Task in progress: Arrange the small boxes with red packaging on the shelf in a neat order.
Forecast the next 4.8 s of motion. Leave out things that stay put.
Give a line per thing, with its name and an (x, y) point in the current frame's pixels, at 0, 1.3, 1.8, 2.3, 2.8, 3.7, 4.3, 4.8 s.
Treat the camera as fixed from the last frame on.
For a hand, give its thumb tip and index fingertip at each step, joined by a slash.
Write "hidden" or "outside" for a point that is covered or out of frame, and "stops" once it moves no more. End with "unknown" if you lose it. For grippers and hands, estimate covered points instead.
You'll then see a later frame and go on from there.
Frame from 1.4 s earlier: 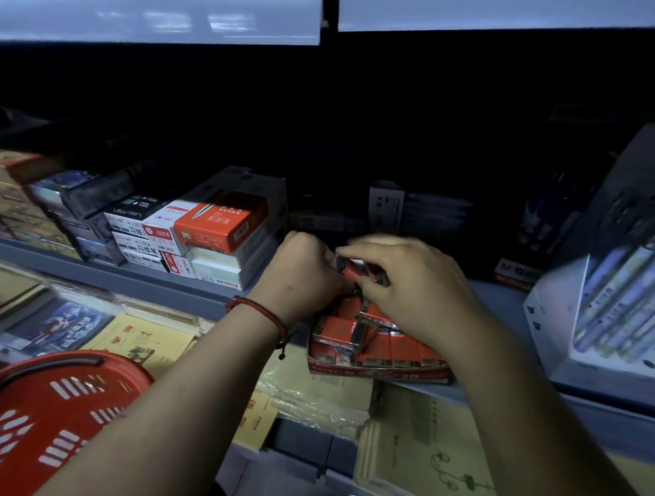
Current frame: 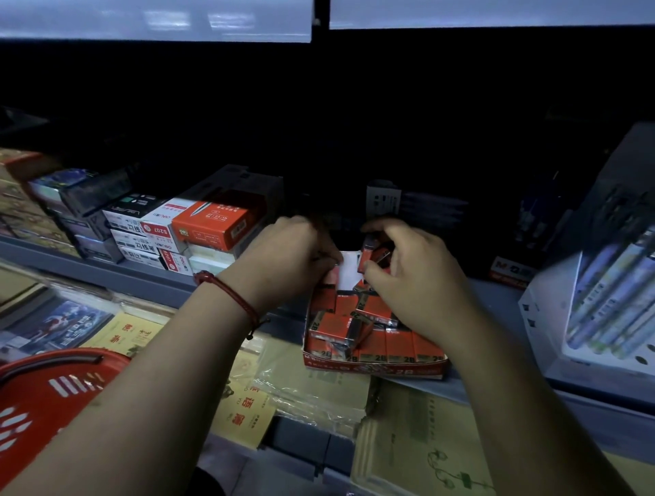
small red eraser box: (367, 256) (357, 251) (351, 257) (346, 261) (342, 267) (341, 266) (340, 265) hidden
small red eraser box: (382, 256) (376, 254) (371, 262) (365, 270) stops
left hand: (337, 258)/(343, 259) (332, 264)/(333, 247) (349, 279)/(360, 232) (345, 274)/(354, 229) (359, 265)/(354, 252) (367, 268)/(350, 270) (369, 278)/(358, 267) (353, 273)/(356, 277)
right hand: (366, 255)/(363, 220) (355, 252)/(364, 222) (362, 245)/(362, 240) (371, 236)/(368, 242) (372, 247)/(358, 247) stops

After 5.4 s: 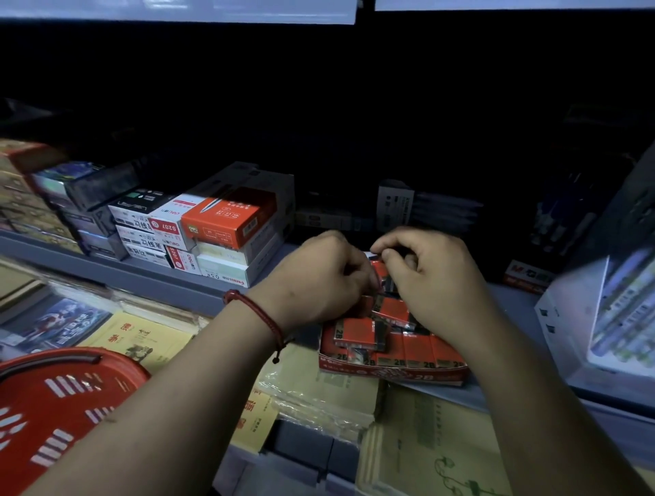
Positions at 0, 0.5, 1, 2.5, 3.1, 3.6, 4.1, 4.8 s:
small red eraser box: (393, 311) (393, 311) (393, 311) (399, 308) (387, 249) (361, 276) stops
left hand: (368, 271)/(373, 283) (366, 265)/(354, 259) (363, 275)/(364, 279) (344, 272)/(338, 249) (360, 285)/(351, 241) (342, 273)/(343, 245) (341, 275)/(345, 246) (341, 276)/(344, 253)
right hand: (387, 250)/(372, 251) (389, 248)/(373, 250) (390, 250)/(374, 252) (381, 325)/(372, 297) (381, 261)/(376, 227) (376, 265)/(339, 259) (353, 285)/(347, 244) (355, 289)/(354, 236)

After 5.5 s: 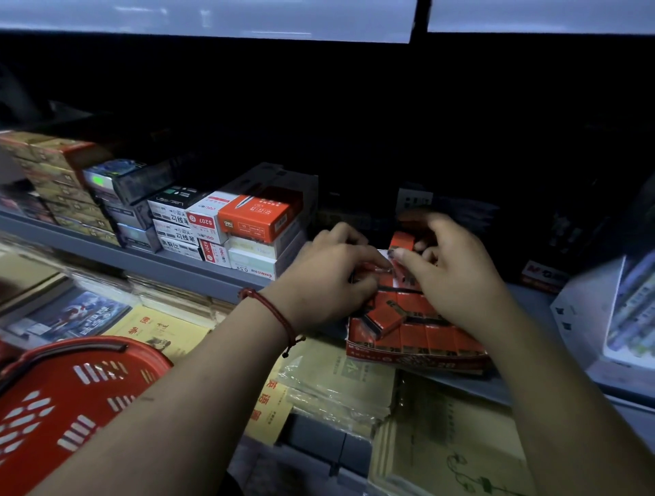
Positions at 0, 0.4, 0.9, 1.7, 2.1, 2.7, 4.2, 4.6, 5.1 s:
small red eraser box: (384, 318) (384, 318) (384, 318) (384, 318) (384, 318) (384, 318) (391, 311) (392, 298) (400, 303)
small red eraser box: (401, 244) (412, 242) (388, 262) (384, 274) (378, 271) (385, 274) hidden hidden hidden
small red eraser box: (365, 272) (366, 271) (366, 270) (364, 272) (361, 270) (363, 270) (382, 268) hidden hidden
left hand: (380, 276)/(389, 261) (384, 273)/(397, 261) (363, 269)/(368, 258) (370, 269)/(365, 265) (365, 268)/(361, 269) (364, 276)/(367, 258) (394, 322)/(401, 288) (421, 294)/(396, 267) (423, 270)/(412, 242)
right hand: (394, 245)/(401, 227) (405, 245)/(419, 247) (382, 271)/(381, 259) (383, 272)/(377, 268) (400, 270)/(380, 271) (405, 259)/(386, 260) (448, 274)/(449, 258) (429, 283)/(423, 270) (453, 282)/(446, 237)

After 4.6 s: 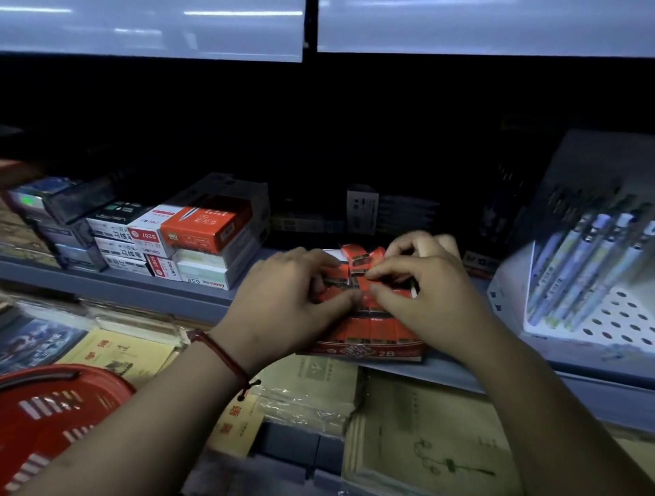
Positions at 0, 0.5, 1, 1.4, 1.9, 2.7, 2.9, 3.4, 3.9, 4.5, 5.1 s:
small red eraser box: (354, 254) (357, 257) (354, 258) (354, 261) (360, 265) (343, 257) (336, 256) (337, 321) stops
small red eraser box: (399, 269) (399, 269) (398, 265) (401, 264) (399, 266) (397, 263) (400, 245) (387, 309) stops
small red eraser box: (377, 257) (377, 257) (377, 257) (377, 257) (377, 257) (377, 257) (377, 257) (377, 257) (377, 257) (359, 265) (367, 267)
left hand: (362, 291)/(343, 266) (367, 267)/(359, 241) (374, 268)/(361, 236) (379, 269)/(363, 236) (344, 256)/(353, 242) (349, 258)/(337, 235) (335, 250)/(330, 231) (332, 317)/(342, 301) (333, 265)/(337, 260) (337, 271)/(353, 256) (334, 268)/(352, 254)
right hand: (373, 279)/(367, 267) (398, 276)/(390, 235) (387, 279)/(386, 238) (386, 278)/(391, 236) (384, 277)/(389, 238) (382, 271)/(386, 245) (391, 249)/(398, 231) (379, 293)/(380, 293) (374, 242)/(375, 251) (349, 266)/(357, 247) (366, 260)/(370, 253)

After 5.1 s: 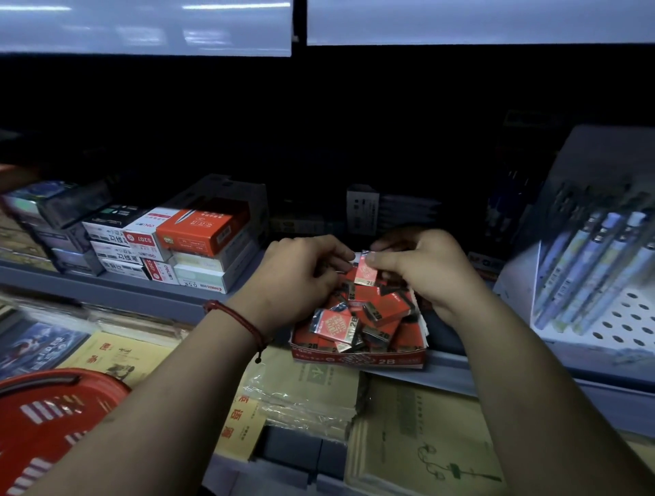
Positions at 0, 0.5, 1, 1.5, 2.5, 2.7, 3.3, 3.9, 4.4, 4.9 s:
small red eraser box: (365, 270) (399, 272) (385, 274) (375, 276) (382, 284) (382, 283) (386, 262) (378, 275) stops
small red eraser box: hidden (356, 274) (344, 274) (338, 274) (346, 265) (339, 265) (336, 265) (336, 264) (340, 263) (352, 255)
left hand: (334, 270)/(351, 256) (335, 269)/(350, 255) (335, 266)/(339, 252) (335, 270)/(343, 259) (356, 272)/(357, 255) (351, 270)/(353, 254) (348, 268)/(351, 251) (347, 267)/(350, 250) (336, 262)/(343, 245) (346, 257)/(349, 246)
right hand: (366, 262)/(370, 254) (405, 247)/(411, 262) (388, 260)/(387, 267) (375, 276)/(377, 267) (394, 274)/(378, 271) (393, 278)/(378, 270) (398, 266)/(390, 237) (375, 265)/(374, 257) (392, 276)/(372, 261) (362, 257)/(361, 240)

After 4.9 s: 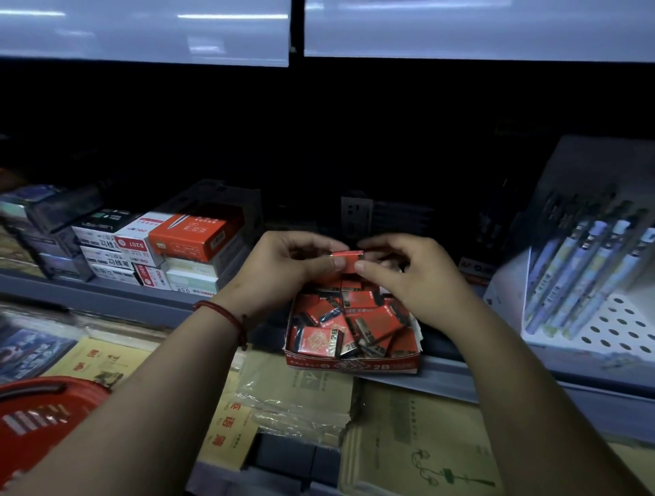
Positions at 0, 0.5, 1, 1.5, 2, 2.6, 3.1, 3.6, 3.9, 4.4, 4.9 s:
small red eraser box: (379, 323) (379, 323) (379, 323) (379, 323) (379, 323) (379, 323) (379, 323) (379, 323) (379, 323) (375, 334) (385, 274)
small red eraser box: (347, 261) (353, 268) (388, 274) (390, 283) (386, 286) hidden hidden hidden hidden hidden hidden
small red eraser box: (359, 300) (359, 300) (359, 300) (359, 300) (364, 299) (365, 287) (368, 276) (363, 282) (364, 282) (364, 283) hidden
left hand: (341, 263)/(344, 252) (344, 255)/(344, 244) (342, 276)/(351, 265) (341, 275)/(349, 265) (358, 290)/(362, 283) (357, 278)/(356, 282) (361, 285)/(362, 270) (341, 273)/(354, 269) (332, 277)/(340, 278) (351, 293)/(356, 298) (371, 279)/(377, 267)
right hand: (357, 263)/(356, 246) (355, 264)/(361, 252) (391, 264)/(389, 257) (398, 265)/(384, 267) (379, 271)/(379, 282) (376, 295)/(371, 278) (368, 274)/(372, 264) (372, 278)/(369, 275) (374, 271)/(369, 273) (380, 335)/(375, 314) (385, 276)/(392, 249)

